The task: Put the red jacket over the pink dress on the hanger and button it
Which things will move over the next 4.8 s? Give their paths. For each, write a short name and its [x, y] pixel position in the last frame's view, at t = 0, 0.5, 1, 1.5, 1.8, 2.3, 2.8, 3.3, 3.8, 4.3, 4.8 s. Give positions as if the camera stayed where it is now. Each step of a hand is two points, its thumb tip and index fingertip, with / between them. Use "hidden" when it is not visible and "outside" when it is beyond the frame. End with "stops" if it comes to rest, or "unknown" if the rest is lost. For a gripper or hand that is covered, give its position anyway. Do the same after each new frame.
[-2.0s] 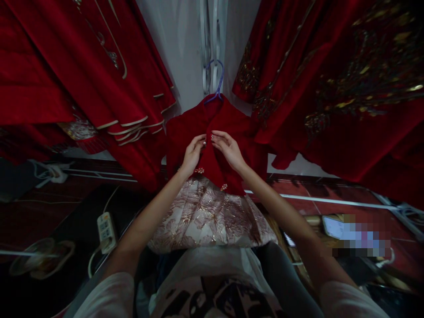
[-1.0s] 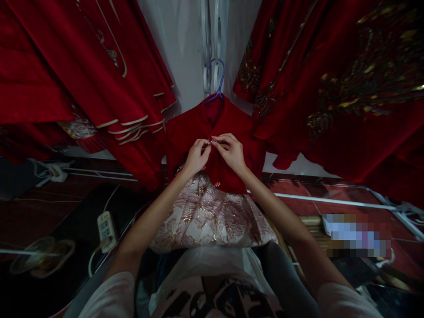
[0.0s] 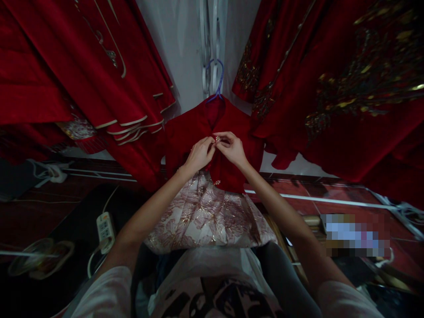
left hand: [215, 146]/[217, 147] [217, 150]/[218, 145] [198, 161]/[196, 156] [195, 155]/[196, 154] [198, 156]/[197, 153] [197, 155]/[197, 152] [197, 158]/[198, 153] [196, 157]/[196, 154] [197, 159]/[195, 155] [194, 173]/[193, 169] [194, 175]/[190, 168]
right hand: [216, 145]/[214, 135] [228, 165]/[224, 146] [229, 171]/[234, 166] [200, 163]/[203, 156] [199, 158]/[202, 153] [200, 155]/[199, 152] [204, 156]/[202, 154] [201, 154]/[198, 151] [202, 156]/[199, 153] [211, 174]/[211, 167] [209, 180]/[210, 177]

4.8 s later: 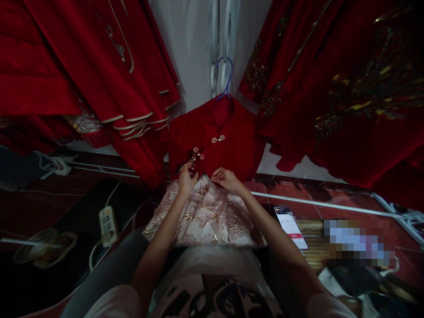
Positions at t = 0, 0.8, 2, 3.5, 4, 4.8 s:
right hand: [212, 179]/[213, 176] [204, 167]/[198, 163] [203, 166]/[199, 164] [210, 171]/[210, 165] [205, 169]/[203, 165] [202, 169]/[202, 167]

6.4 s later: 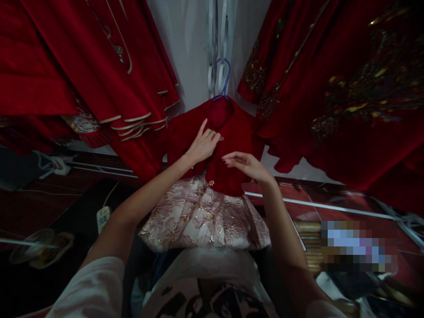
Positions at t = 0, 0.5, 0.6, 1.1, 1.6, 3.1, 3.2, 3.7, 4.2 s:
red jacket with flower buttons: [217, 148] [216, 147] [215, 147] [217, 148] [221, 149] [226, 152] stops
pink brocade dress: [207, 216] [207, 216] [207, 216] [207, 216] [207, 216] [210, 197] [210, 198] [211, 204] [208, 204]
left hand: [216, 141]/[218, 139] [217, 139]/[220, 136] [218, 140]/[220, 137] [215, 137]/[216, 136] [204, 133]/[204, 120] [173, 121]/[171, 124] [171, 133]/[169, 134] [218, 147]/[218, 149] [215, 150]/[217, 153]
right hand: [227, 162]/[223, 159] [216, 122]/[215, 116] [219, 123]/[218, 117] [226, 128]/[223, 121] [211, 124]/[225, 120] [271, 123]/[271, 128] [269, 134]/[270, 139] [256, 127]/[256, 128] [279, 133]/[278, 134]

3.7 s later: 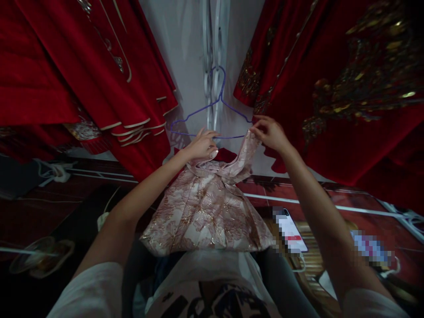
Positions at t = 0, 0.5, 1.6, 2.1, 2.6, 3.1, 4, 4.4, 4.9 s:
red jacket with flower buttons: [225, 155] [225, 155] [225, 155] [225, 155] [225, 155] [174, 169] [172, 151] [189, 147] [183, 144]
left hand: [217, 149]/[216, 151] [213, 152]/[215, 155] [190, 130]/[191, 133] [167, 133]/[170, 136] [176, 131]/[179, 135] [185, 158]/[184, 155] [182, 121]/[179, 116] [204, 113]/[201, 107] [189, 112]/[188, 118]
right hand: [252, 129]/[253, 131] [275, 134]/[274, 136] [254, 118]/[252, 119] [253, 119]/[253, 120] [254, 118]/[254, 120] [253, 119]/[254, 121] [258, 115]/[259, 116] [253, 112]/[257, 124] unknown

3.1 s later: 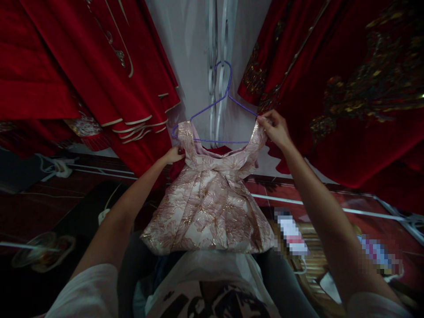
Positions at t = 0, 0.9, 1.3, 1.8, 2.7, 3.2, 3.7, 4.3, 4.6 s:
red jacket with flower buttons: [176, 168] [175, 151] [192, 147] [187, 143] [184, 143] [182, 142] [195, 132] [225, 133] [227, 133]
purple hanger: [227, 95] [227, 95] [227, 95] [220, 96] [217, 95] [218, 95] [218, 94] [222, 95] [222, 95]
left hand: [187, 156]/[185, 153] [184, 119]/[181, 114] [207, 110]/[205, 104] [192, 109]/[191, 115] [190, 108]/[191, 114] [189, 107]/[190, 114] [189, 108]/[190, 113] [198, 114]/[198, 118] [195, 117]/[197, 116]

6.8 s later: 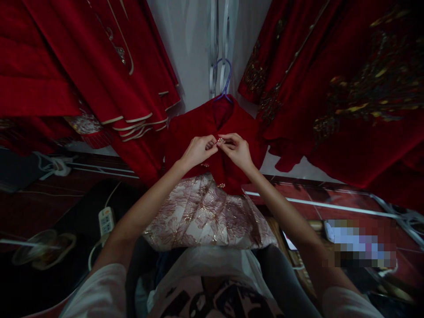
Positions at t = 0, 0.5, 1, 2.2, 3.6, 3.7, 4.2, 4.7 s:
left hand: [217, 147]/[217, 147] [216, 150]/[223, 143] [213, 153]/[219, 149] [200, 152]/[198, 150] [192, 169]/[190, 163] [193, 172]/[191, 165] [195, 165]/[192, 162] [194, 164]/[193, 163]
right hand: [219, 144]/[218, 137] [210, 167]/[227, 138] [228, 165]/[235, 154] [204, 151]/[199, 148] [214, 165]/[211, 162] [216, 169]/[214, 165] [210, 178]/[211, 175] [206, 179]/[207, 177]

